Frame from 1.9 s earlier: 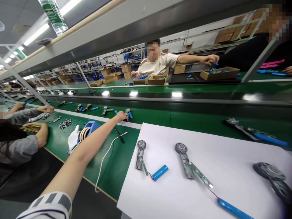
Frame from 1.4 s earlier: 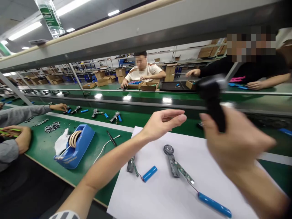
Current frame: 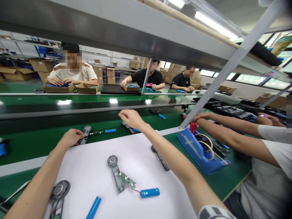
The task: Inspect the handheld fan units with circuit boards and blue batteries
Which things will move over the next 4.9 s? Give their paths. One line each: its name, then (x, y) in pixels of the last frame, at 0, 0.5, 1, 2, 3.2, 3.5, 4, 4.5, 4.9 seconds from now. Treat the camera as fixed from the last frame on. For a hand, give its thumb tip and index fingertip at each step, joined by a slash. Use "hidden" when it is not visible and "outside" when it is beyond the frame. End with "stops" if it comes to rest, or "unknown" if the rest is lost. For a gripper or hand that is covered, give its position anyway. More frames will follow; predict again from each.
fan unit with circuit board and blue battery: (86, 134) outside stops
fan unit with circuit board and blue battery: (156, 112) (151, 111) (134, 105) (81, 127) (93, 117) stops
left hand: (89, 136)/(85, 137) (76, 124)/(71, 131) (112, 123)/(112, 131) (106, 115)/(104, 130) (102, 117)/(111, 111) stops
right hand: (121, 115)/(119, 117) (150, 114)/(152, 113) (139, 99)/(139, 104) (110, 125)/(114, 132) (117, 121)/(115, 130) stops

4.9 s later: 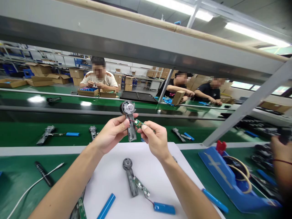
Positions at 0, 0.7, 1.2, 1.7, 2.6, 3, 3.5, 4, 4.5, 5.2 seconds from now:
fan unit with circuit board and blue battery: (130, 119) (81, 161) (66, 170) (54, 157) (60, 150) (60, 150) (60, 151) (60, 150) (65, 152) (61, 152)
white charging cable: (32, 187) (32, 187) outside outside outside outside outside outside outside outside
left hand: (132, 119)/(137, 115) (86, 156)/(88, 161) (58, 167)/(54, 168) (35, 170)/(41, 169) (43, 167)/(48, 171) (43, 167)/(47, 171) (43, 166)/(48, 170) (42, 166)/(45, 171) (14, 166)/(24, 169) (33, 170)/(34, 175)
right hand: (142, 125)/(139, 133) (84, 164)/(73, 188) (71, 154)/(53, 166) (58, 147)/(45, 150) (58, 149)/(46, 154) (55, 148)/(46, 155) (52, 150)/(44, 158) (47, 153)/(36, 162) (52, 155)/(39, 165) (55, 149)/(45, 166)

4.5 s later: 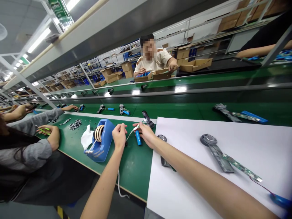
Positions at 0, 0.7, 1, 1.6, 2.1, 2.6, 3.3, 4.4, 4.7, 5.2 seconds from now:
fan unit with circuit board and blue battery: (146, 120) (145, 120) (138, 118) (136, 118) (145, 115) (164, 104) (170, 127) (232, 63) (231, 64) (227, 65)
white charging cable: (119, 170) (121, 161) (122, 168) (127, 173) (139, 132) (120, 167) hidden (147, 142) stops
left hand: (123, 123)/(126, 127) (130, 128)/(130, 132) (126, 116)/(133, 126) (135, 115)/(135, 122) (142, 133)/(139, 145) (142, 116)/(140, 119) (179, 121)/(177, 128) (243, 58)/(242, 55) (244, 58)/(245, 57) (239, 60)/(240, 58)
right hand: (138, 121)/(133, 126) (140, 117)/(137, 127) (134, 118)/(135, 130) (133, 122)/(134, 128) (142, 113)/(139, 122) (161, 106)/(160, 117) (181, 134)/(181, 137) (260, 80)/(263, 100) (259, 80)/(259, 100) (251, 83)/(250, 101)

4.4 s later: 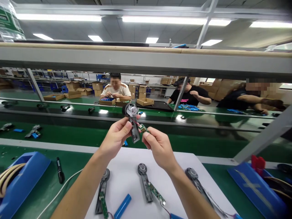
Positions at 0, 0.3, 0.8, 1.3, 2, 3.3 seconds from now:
fan unit with circuit board and blue battery: (134, 120) (134, 121) (133, 120) (133, 120) (131, 122) (128, 119)
left hand: (133, 121)/(139, 117) (134, 121)/(140, 118) (133, 121)/(139, 117) (134, 121)/(140, 118) (134, 129)/(139, 123) (141, 137)/(136, 120)
right hand: (144, 133)/(147, 145) (145, 132)/(145, 144) (144, 133)/(144, 144) (144, 133)/(143, 144) (143, 133)/(144, 144) (134, 127)/(137, 119)

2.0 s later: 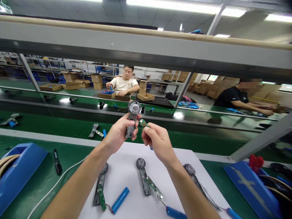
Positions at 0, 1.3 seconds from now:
left hand: (136, 124)/(141, 118) (144, 133)/(139, 114)
right hand: (145, 128)/(146, 139) (137, 121)/(140, 113)

